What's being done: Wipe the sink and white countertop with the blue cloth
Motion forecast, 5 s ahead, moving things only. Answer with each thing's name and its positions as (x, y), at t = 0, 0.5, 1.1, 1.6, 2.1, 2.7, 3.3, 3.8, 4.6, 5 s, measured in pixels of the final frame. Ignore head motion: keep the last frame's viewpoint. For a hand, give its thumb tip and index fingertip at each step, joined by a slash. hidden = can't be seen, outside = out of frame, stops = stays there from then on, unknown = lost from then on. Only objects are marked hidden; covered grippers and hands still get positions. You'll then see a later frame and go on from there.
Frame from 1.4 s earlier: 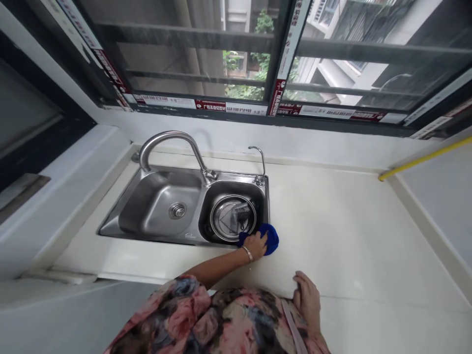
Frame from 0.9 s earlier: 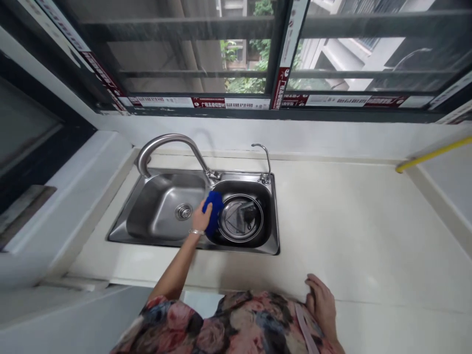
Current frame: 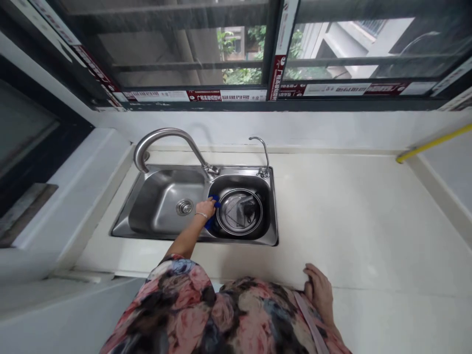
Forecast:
blue cloth: (212, 209) (209, 231) (206, 204) (206, 203) (207, 199) (208, 202) (206, 205) (227, 203) (238, 215) (246, 210)
left hand: (214, 208)/(217, 203) (208, 228)/(213, 223) (205, 193)/(200, 188) (207, 186)/(201, 188) (207, 183)/(202, 181) (207, 187)/(207, 185) (209, 195)/(213, 194) (230, 190)/(232, 189) (243, 208)/(241, 207) (243, 199)/(242, 195)

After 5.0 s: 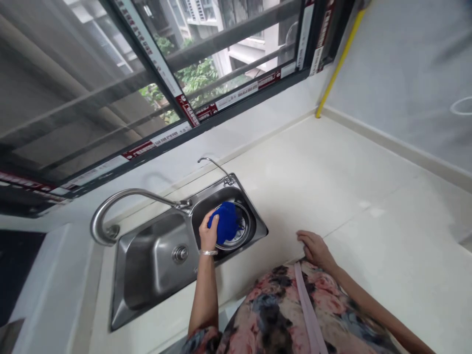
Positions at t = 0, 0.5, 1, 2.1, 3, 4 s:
blue cloth: (225, 222) (303, 209) (325, 218) (331, 167) (411, 207) (381, 304)
left hand: (216, 215)/(216, 212) (294, 212)/(295, 207) (307, 212)/(303, 203) (268, 191)/(258, 183) (268, 191)/(260, 182) (271, 193)/(262, 183)
right hand: (307, 246)/(297, 239) (308, 225)/(307, 211) (347, 214)/(343, 209) (324, 171)/(331, 160) (397, 209)/(418, 203) (364, 314)/(370, 293)

